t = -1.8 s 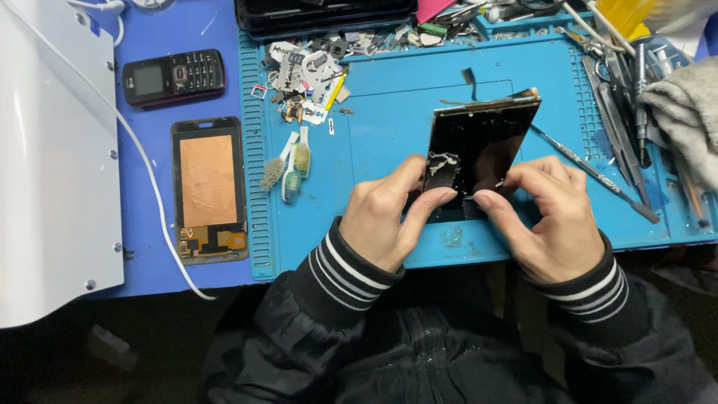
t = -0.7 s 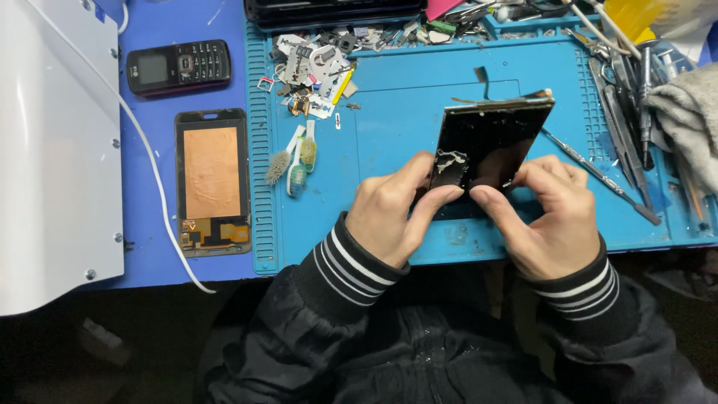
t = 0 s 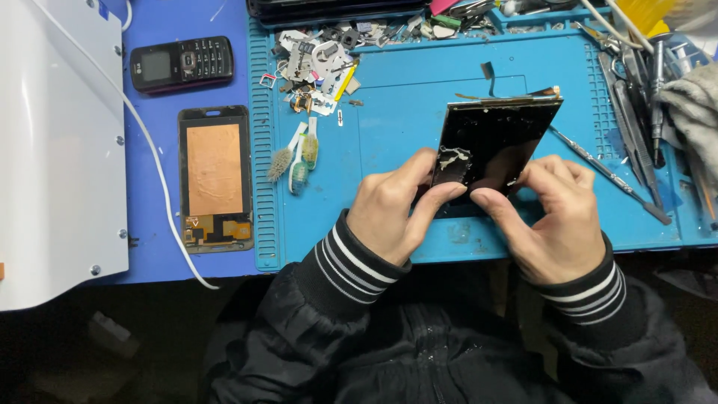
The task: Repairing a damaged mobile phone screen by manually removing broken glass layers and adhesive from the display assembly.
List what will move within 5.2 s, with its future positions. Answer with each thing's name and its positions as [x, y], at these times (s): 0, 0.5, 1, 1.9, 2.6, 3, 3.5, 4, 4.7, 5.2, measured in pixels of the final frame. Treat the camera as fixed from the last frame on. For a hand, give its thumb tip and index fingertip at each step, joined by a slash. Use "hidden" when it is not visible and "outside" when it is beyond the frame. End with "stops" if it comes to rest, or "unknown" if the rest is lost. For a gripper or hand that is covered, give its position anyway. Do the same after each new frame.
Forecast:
right hand: [479, 205]/[494, 196] [482, 199]/[499, 194] [491, 215]/[501, 190] [480, 209]/[496, 193] [484, 217]/[499, 202] [484, 205]/[509, 206] [492, 213]/[507, 196] [500, 221]/[505, 197] [490, 211]/[508, 197] [501, 215]/[505, 196]

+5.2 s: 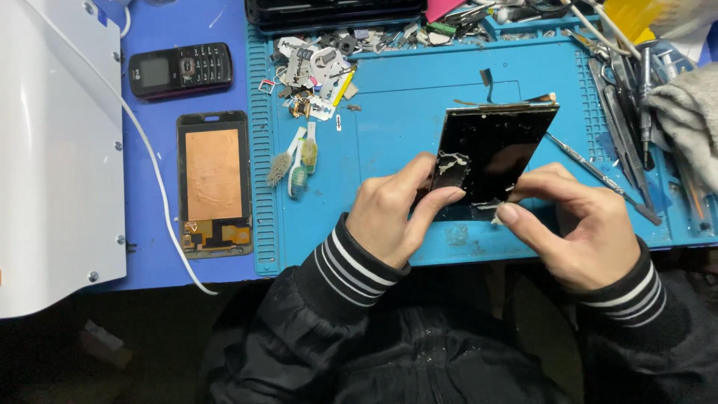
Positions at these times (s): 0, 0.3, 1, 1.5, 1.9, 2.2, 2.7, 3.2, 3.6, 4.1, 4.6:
black phone display panel: [488, 156] [492, 158] [483, 156] [488, 173] [489, 179] [491, 168] [491, 160] stops
left hand: [456, 192]/[441, 181] [457, 192]/[441, 181] [458, 190]/[435, 186] [459, 200]/[443, 195] [463, 205]/[447, 202] [464, 200]/[445, 195] [468, 196]/[447, 184] [465, 196]/[446, 184] [465, 196]/[445, 187] [464, 195]/[442, 187] [462, 194]/[446, 183]
right hand: [503, 217]/[507, 197] [496, 210]/[504, 196] [611, 230]/[663, 285] [626, 199]/[597, 260] [578, 178]/[587, 164] [545, 198]/[550, 174] [553, 189]/[556, 166] [499, 208]/[508, 207] [505, 204]/[514, 207] [512, 215]/[509, 213] [500, 213]/[505, 213]

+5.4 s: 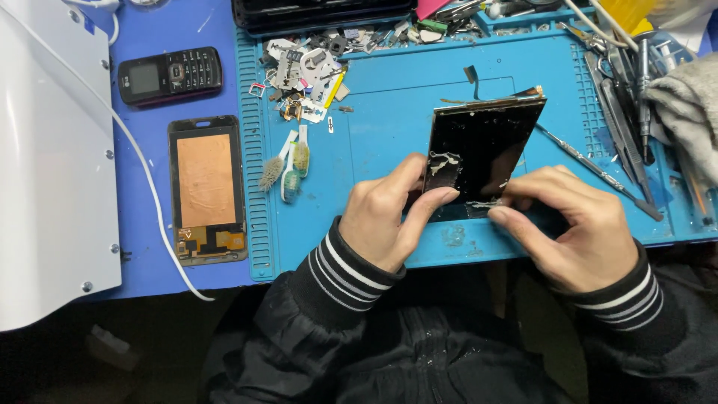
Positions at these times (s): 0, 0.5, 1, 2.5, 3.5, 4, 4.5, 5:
right hand: [500, 217]/[505, 192] [504, 213]/[506, 196] [496, 210]/[504, 202] [508, 225]/[507, 202] [507, 221]/[507, 211] [478, 195]/[509, 209] [491, 223]/[504, 192] [478, 220]/[499, 201]

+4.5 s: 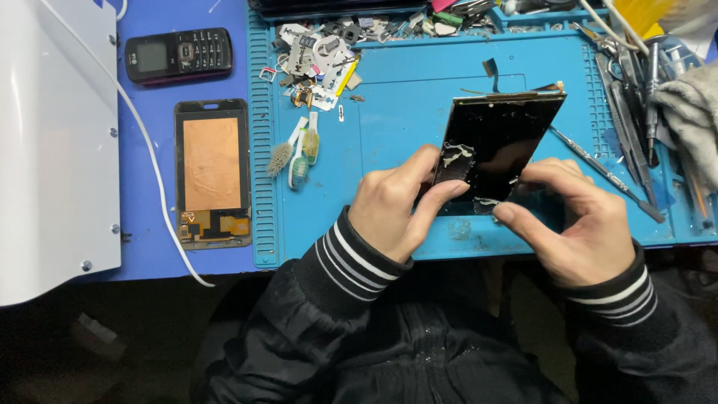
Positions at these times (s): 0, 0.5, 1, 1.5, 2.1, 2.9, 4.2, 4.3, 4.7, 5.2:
black phone display panel: [495, 149] [500, 147] [491, 149] [493, 145] [420, 116] [433, 138] [423, 131] [421, 130] [427, 140] [425, 138]
left hand: [459, 184]/[443, 172] [458, 183]/[443, 167] [459, 181]/[442, 170] [459, 182]/[441, 170] [435, 160]/[417, 151] [452, 181]/[445, 196] [442, 167]/[438, 184] [437, 164]/[436, 186] [450, 168]/[441, 192] [451, 173]/[443, 194]
right hand: [498, 217]/[513, 187] [485, 214]/[507, 195] [481, 203]/[509, 179] [478, 204]/[507, 183] [588, 166]/[508, 171] [492, 177]/[486, 190] [482, 160]/[477, 221] [486, 159]/[475, 217] [484, 162]/[477, 223] [478, 170]/[485, 234]

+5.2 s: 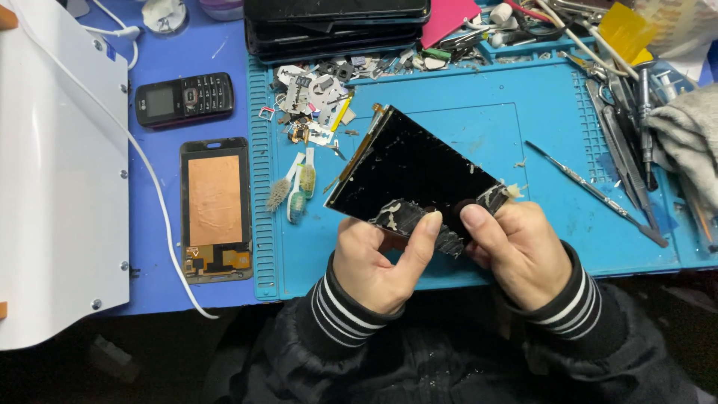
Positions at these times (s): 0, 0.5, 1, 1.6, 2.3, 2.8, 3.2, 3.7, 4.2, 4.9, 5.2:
black phone display panel: [414, 180] [411, 173] [422, 181] [421, 182] [436, 186] [446, 189] [439, 183] [439, 186] [433, 183] [417, 166] [410, 162]
left hand: [438, 217]/[432, 236] [429, 214]/[416, 235] [437, 225]/[430, 225] [433, 224]/[419, 211] [442, 228]/[425, 233] [449, 233]/[435, 236] [442, 221]/[420, 229] [445, 225]/[423, 229] [446, 226]/[427, 226] [430, 205]/[415, 187] [424, 202]/[407, 184]
right hand: [467, 209]/[478, 270] [501, 208]/[482, 188] [490, 204]/[486, 219] [486, 207]/[481, 218] [489, 221]/[483, 221] [486, 228]/[484, 227] [499, 223]/[480, 206] [492, 225]/[477, 219] [482, 226]/[478, 223] [524, 205]/[519, 180] [514, 228]/[505, 194]

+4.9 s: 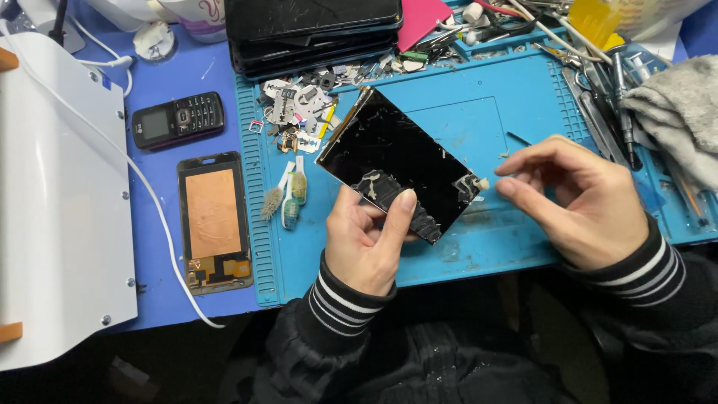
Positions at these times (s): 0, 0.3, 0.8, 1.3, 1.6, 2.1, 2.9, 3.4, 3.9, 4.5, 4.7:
black phone display panel: [396, 164] [389, 161] [364, 153] [395, 165] [378, 160] [378, 158] [405, 169] [401, 168] [403, 170] [401, 167] [395, 166]
left hand: [412, 201]/[397, 184] [405, 198]/[389, 182] [378, 189]/[365, 174] [414, 206]/[399, 197] [393, 197]/[378, 184] [396, 198]/[382, 187] [414, 210]/[398, 198] [412, 208]/[394, 202] [413, 208]/[394, 204] [413, 205]/[392, 207] [408, 205]/[392, 199]
right hand: [506, 193]/[499, 169] [498, 217]/[487, 184] [496, 190]/[498, 165] [475, 187]/[469, 180] [526, 168]/[515, 145] [510, 183]/[518, 162] [486, 193]/[453, 183] [464, 195]/[454, 172] [462, 196]/[452, 173] [468, 190]/[453, 172] [475, 196]/[461, 173]

